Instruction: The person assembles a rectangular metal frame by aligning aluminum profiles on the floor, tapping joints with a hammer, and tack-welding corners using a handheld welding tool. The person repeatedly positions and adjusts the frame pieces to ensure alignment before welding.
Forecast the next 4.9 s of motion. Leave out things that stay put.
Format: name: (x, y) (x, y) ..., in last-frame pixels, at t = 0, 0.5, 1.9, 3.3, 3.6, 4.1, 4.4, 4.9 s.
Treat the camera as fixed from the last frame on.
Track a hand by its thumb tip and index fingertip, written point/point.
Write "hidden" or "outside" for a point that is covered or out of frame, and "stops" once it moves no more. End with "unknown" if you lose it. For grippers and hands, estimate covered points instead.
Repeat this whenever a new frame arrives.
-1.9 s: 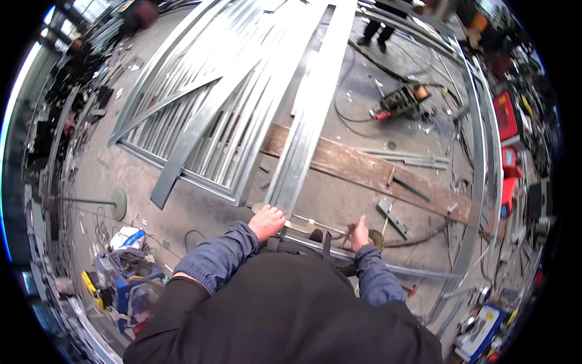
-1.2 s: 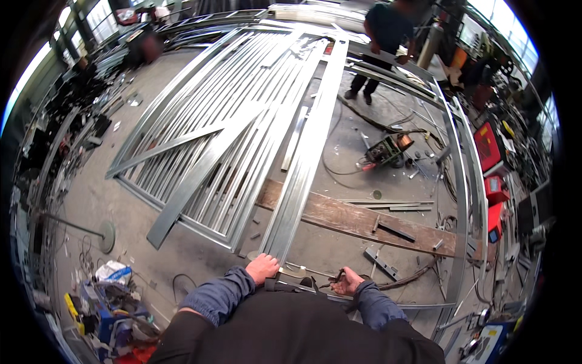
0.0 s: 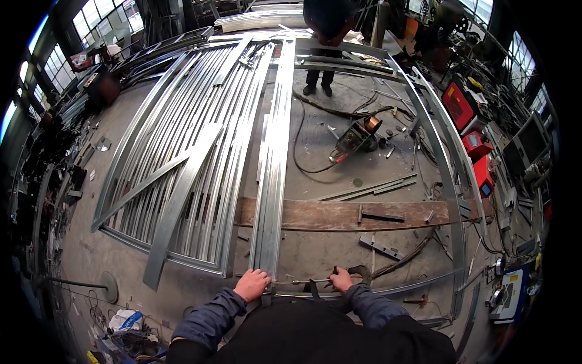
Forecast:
brass-colored C-clamp: (295, 282) (291, 278) (292, 267) (215, 228) stops
left hand: (263, 284)/(265, 282) (266, 279)/(266, 277) (274, 269)/(271, 267) (212, 258)/(208, 248) (232, 311)/(227, 304) (230, 313)/(228, 311) (232, 304)/(229, 301) (233, 310)/(231, 308)
right hand: (331, 276)/(329, 276) (337, 273)/(334, 273) (342, 262)/(339, 259) (323, 304)/(324, 292) stops

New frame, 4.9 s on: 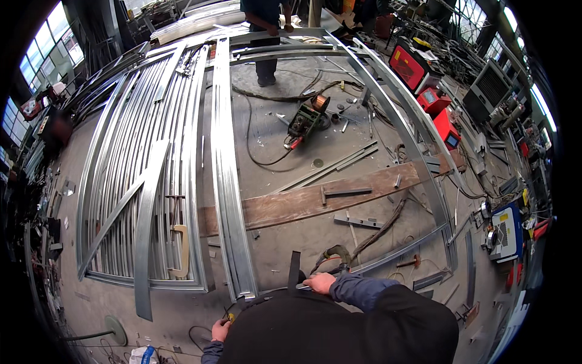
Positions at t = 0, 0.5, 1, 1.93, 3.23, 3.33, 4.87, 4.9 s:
long narrow square metal tube: (109, 221) (109, 221) (109, 221) (109, 221) (109, 221) (109, 221) (120, 223) (121, 223)
left hand: (229, 321)/(226, 320) (227, 323)/(224, 321) (230, 321)/(227, 319) (228, 317)/(224, 317) (239, 324)/(236, 321) (243, 324)/(239, 323) (115, 234)/(112, 227) (115, 234)/(112, 227)
right hand: (310, 291)/(305, 284) (308, 291)/(305, 285) (308, 289)/(307, 284) (307, 291)/(307, 284) (316, 281)/(318, 277) (314, 280)/(318, 275) (235, 225)/(262, 215) (235, 225)/(262, 215)

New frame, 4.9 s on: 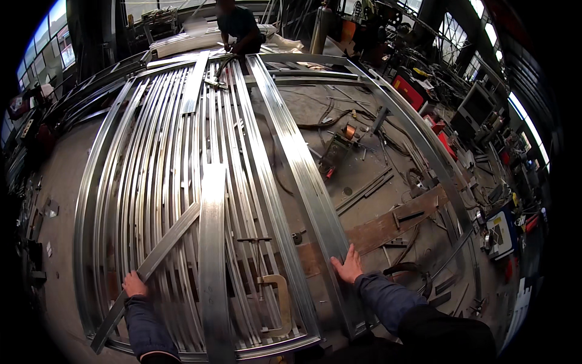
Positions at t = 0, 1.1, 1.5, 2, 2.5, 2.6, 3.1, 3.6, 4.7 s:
long narrow square metal tube: (147, 268) (119, 212) hidden (339, 238) (389, 269) (386, 265) (412, 255) (421, 252) (383, 195)
yellow welding torch with sleeved cable: (400, 268) (400, 268) (400, 268) (400, 268) (400, 268) (400, 268) (400, 268) (400, 268) (383, 281)
left hand: (141, 283)/(135, 275) outside unknown
right hand: (332, 260)/(355, 245) (356, 315)/(350, 296) (410, 312)/(400, 304) (468, 299)/(438, 275) (451, 255)/(444, 253) (451, 247)/(442, 246) (453, 229)/(448, 232) (447, 232)/(445, 236) (382, 290)/(379, 289)

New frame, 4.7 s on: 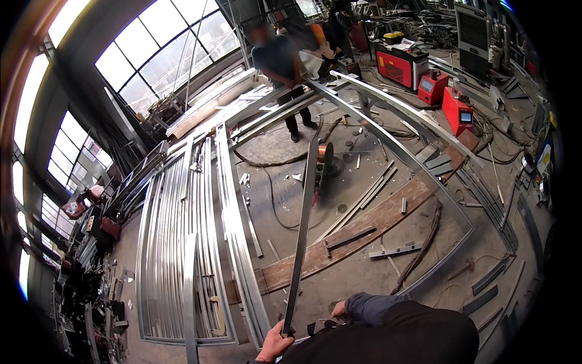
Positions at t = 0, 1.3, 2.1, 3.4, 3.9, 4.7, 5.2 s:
long narrow square metal tube: (304, 227) (335, 262) (362, 285) (384, 297) (377, 302) stops
yellow welding torch with sleeved cable: (335, 308) (448, 247) (459, 263) (434, 243) (425, 236) (424, 242) (430, 244)
left hand: (294, 336)/(293, 321) (308, 348)/(310, 342) (310, 345)/(314, 335) (372, 310)/(373, 298) (385, 308)/(380, 300) (388, 296)/(382, 301) (386, 301)/(377, 301)
right hand: (329, 317)/(335, 314) (466, 308)/(451, 287) (461, 277)/(451, 266) (438, 256)/(436, 253) (433, 245)/(430, 244) (431, 250)/(429, 249) (433, 255)/(435, 255)

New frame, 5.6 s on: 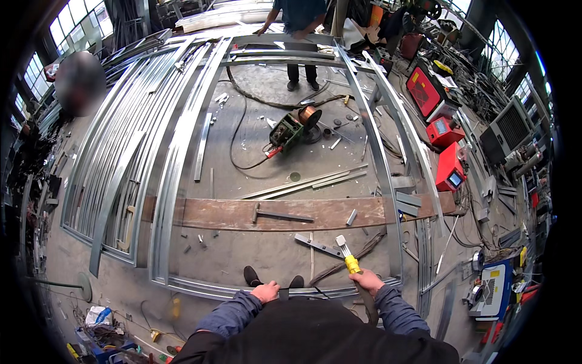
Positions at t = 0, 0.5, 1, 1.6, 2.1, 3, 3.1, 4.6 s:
long narrow square metal tube: (277, 292) (276, 294) (287, 294) (301, 293) (291, 297) (263, 295) (262, 295) (267, 298)
yellow welding torch with sleeved cable: (352, 264) (347, 264) (347, 268) (332, 262) (348, 262) (367, 271) (367, 271) (357, 265)
left hand: (279, 295)/(279, 290) (279, 297)/(280, 289) (277, 299)/(279, 287) (266, 296)/(270, 287) (270, 302)/(277, 290) (277, 304)/(281, 292) stops
right hand: (349, 277)/(351, 276) (345, 275)/(349, 274) (347, 279)/(354, 276) (335, 275)/(343, 270) (353, 273)/(358, 264) (374, 273)/(373, 270) (375, 273)/(373, 270) (372, 269)/(373, 263)

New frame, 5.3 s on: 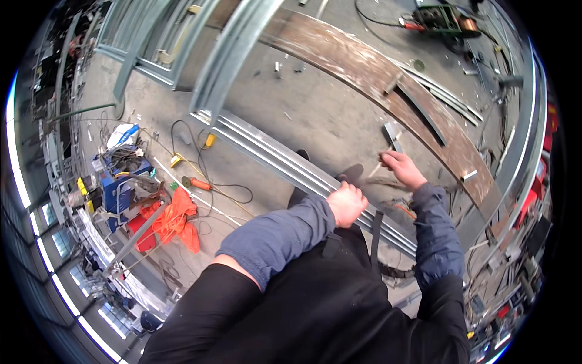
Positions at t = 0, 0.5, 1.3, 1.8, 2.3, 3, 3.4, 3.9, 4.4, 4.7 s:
long narrow square metal tube: (323, 187) (329, 186) (319, 185) (326, 190) (348, 202) (353, 205) (365, 215) (355, 208) (355, 211) (360, 215)
short metal tube offcut: (469, 176) (469, 176) (469, 176) (469, 176) (469, 176) (469, 176) (469, 176) (469, 176) (461, 190) (439, 265)
left hand: (348, 214)/(356, 200) (362, 219)/(368, 207) (365, 220)/(373, 208) (360, 223)/(366, 213) (349, 211)/(355, 202) (310, 185)/(319, 179) (305, 185)/(320, 175) (301, 186)/(317, 175) stops
right hand: (385, 157)/(381, 158) (300, 98)/(302, 104) (280, 163)/(292, 155) (281, 163)/(292, 157) (379, 203)/(382, 192) (378, 236)/(385, 222) (388, 243)/(397, 231) (432, 206)/(434, 201) (455, 199)/(458, 195) (436, 268)/(440, 263)

